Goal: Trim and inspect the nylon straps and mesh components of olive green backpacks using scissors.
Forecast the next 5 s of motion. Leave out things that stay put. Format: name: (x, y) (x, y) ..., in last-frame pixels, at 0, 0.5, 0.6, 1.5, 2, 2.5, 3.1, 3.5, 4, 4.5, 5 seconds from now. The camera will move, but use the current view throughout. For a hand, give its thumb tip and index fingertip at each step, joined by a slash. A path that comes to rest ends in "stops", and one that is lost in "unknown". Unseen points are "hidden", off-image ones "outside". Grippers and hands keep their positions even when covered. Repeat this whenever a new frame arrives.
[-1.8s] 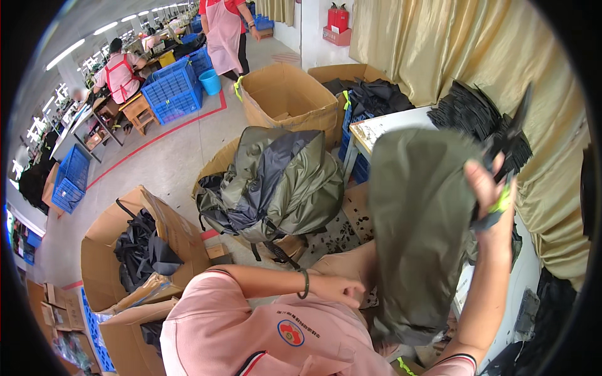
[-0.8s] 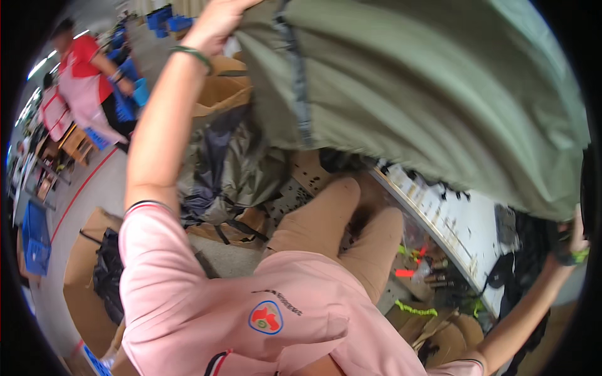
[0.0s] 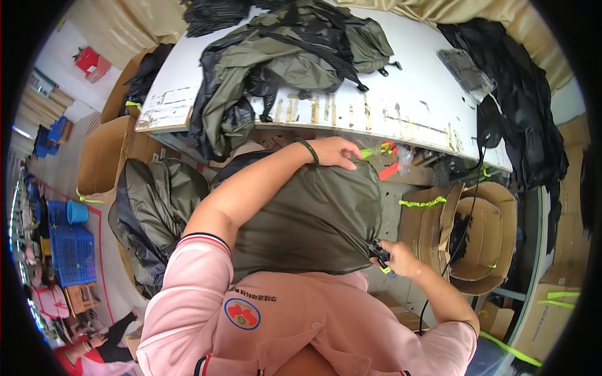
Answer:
black scissors with neon-wrapped handle: (380, 254) (384, 167) (387, 165) (364, 171) (364, 174) (360, 176) (353, 177) (352, 177) (387, 175) (376, 158) (247, 178)
olive green backpack: (306, 214) (305, 210) (301, 210) (285, 219) (284, 221) (283, 222) (279, 223) (280, 222) (277, 222) (263, 218) (239, 238)
left hand: (353, 170)/(357, 158) (330, 176)/(333, 163) (309, 178)/(310, 165) (308, 191)/(315, 181) (308, 191)/(315, 183) (309, 191)/(316, 182) (310, 192)/(319, 182) (312, 192)/(321, 182) (266, 190)/(261, 177) (225, 184)/(222, 179) (219, 195)/(218, 189)
right hand: (376, 261)/(380, 253) (374, 182)/(379, 173) (375, 182)/(380, 174) (374, 187)/(380, 165) (373, 189)/(380, 168) (368, 189)/(377, 172) (363, 192)/(370, 174) (361, 189)/(371, 172) (392, 180)/(390, 169) (375, 174)/(387, 161) (259, 194)/(264, 168)

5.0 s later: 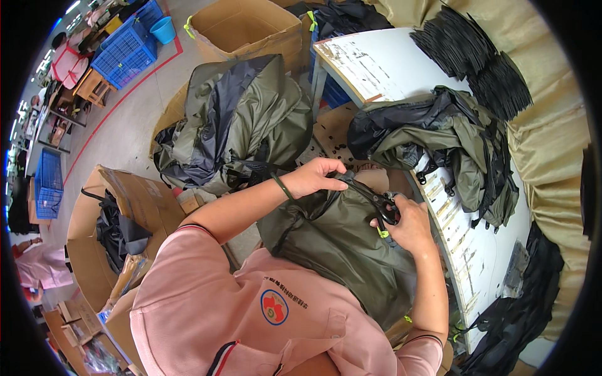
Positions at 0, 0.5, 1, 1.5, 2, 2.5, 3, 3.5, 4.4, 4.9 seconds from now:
black scissors with neon-wrapped handle: (378, 203) (376, 203) (420, 200) (450, 216) (446, 208) (429, 206) (348, 164) (333, 151) (343, 149) (345, 149)
olive green backpack: (339, 243) (336, 244) (328, 233) (217, 116) (231, 123) (224, 127) (218, 128) stops
left hand: (345, 188)/(348, 181) (344, 190)/(346, 184) (323, 144)/(319, 142) (201, 127)/(185, 102) (235, 153)/(223, 139) (238, 160)/(225, 146) (240, 164)/(233, 150) (264, 220)/(261, 218) (270, 239)/(266, 235) (266, 227)/(265, 227)
right hand: (375, 224)/(394, 211) (375, 219)/(391, 211) (414, 209)/(426, 202) (443, 206)/(448, 206) (432, 202)/(441, 204) (417, 204)/(423, 202) (343, 161)/(342, 158) (325, 155)/(335, 157) (336, 154)/(343, 158) (342, 155)/(346, 156)

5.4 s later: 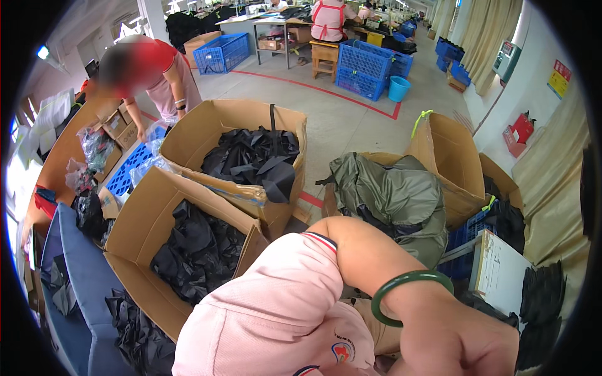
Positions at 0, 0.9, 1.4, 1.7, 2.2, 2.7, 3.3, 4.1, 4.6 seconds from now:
black scissors with neon-wrapped handle: (448, 343) outside hidden hidden outside outside outside outside outside
olive green backpack: (484, 308) (489, 358) hidden hidden (380, 363) (373, 353) (396, 355) (392, 352) (394, 362)
right hand: (426, 310)/(429, 305) outside unknown

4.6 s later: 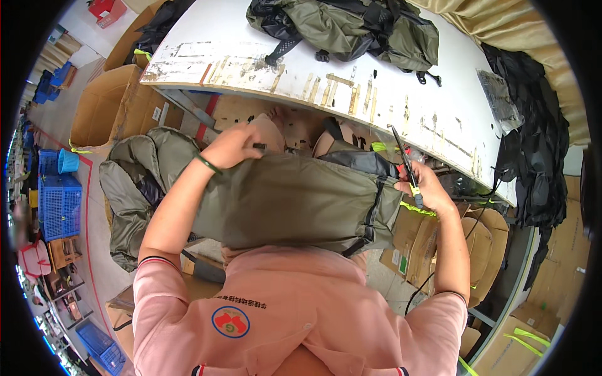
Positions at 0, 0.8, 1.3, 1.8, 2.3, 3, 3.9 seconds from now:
black scissors with neon-wrapped handle: (408, 167) (417, 193) (413, 195) (423, 191) (396, 192) (302, 166) (299, 163)
olive green backpack: (296, 199) (288, 201) (287, 200) (284, 197) (274, 201) (266, 211) (256, 212)
left hand: (267, 152)/(261, 144) (383, 204)/(380, 198) (381, 204)/(377, 200) (380, 202)/(377, 198) (258, 164)/(255, 156) (243, 180)/(239, 166) (244, 184)/(241, 165)
right hand: (397, 188)/(405, 179) (425, 212)/(442, 193) (426, 211)/(439, 195) (421, 205)/(435, 192) (385, 201)/(390, 189) (305, 185)/(319, 163) (300, 182)/(313, 160)

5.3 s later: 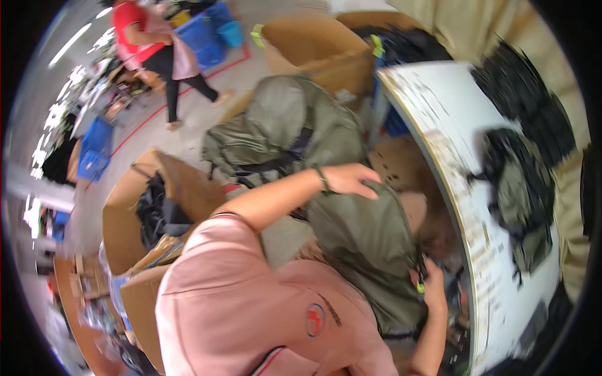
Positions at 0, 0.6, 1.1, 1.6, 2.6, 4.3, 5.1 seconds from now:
black scissors with neon-wrapped handle: (420, 273) (420, 247) (416, 247) (419, 249) (414, 252) hidden (395, 360)
olive green backpack: (367, 240) (374, 261) (371, 259) (373, 261) (370, 263) (561, 220) (399, 293)
left hand: (376, 199)/(381, 190) (372, 216)/(394, 209) (369, 222)/(393, 215) (367, 225)/(392, 218) (363, 226)/(388, 220) outside/(369, 0) (444, 309)/(451, 308)
right hand: (414, 272)/(421, 268) (407, 263)/(428, 254) (404, 265)/(423, 254) (405, 267)/(425, 255) (401, 269)/(423, 259) unknown

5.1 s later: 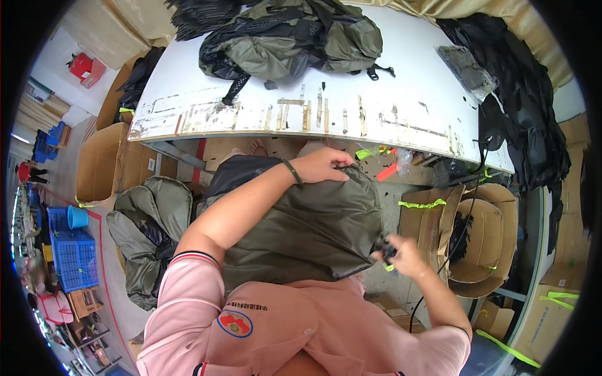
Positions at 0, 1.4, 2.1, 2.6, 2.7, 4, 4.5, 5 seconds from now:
black scissors with neon-wrapped handle: (386, 251) (391, 196) (392, 195) (382, 174) (383, 175) (355, 183) (350, 183) (349, 185)
olive green backpack: (301, 224) (297, 236) (298, 236) (290, 230) (288, 230) (288, 237) stops
left hand: (346, 182)/(354, 172) (348, 208)/(359, 199) (347, 208)/(357, 198) (286, 196)/(286, 185) (288, 196)/(288, 190) (302, 208)/(314, 195) (302, 209)/(316, 196) (304, 211)/(316, 200)
right hand: (380, 256)/(389, 248) (398, 214)/(409, 195) (394, 215)/(406, 196) (372, 195)/(380, 190) (373, 194)/(381, 191) (367, 198)/(377, 177) (363, 201)/(371, 180) (361, 200)/(367, 182)

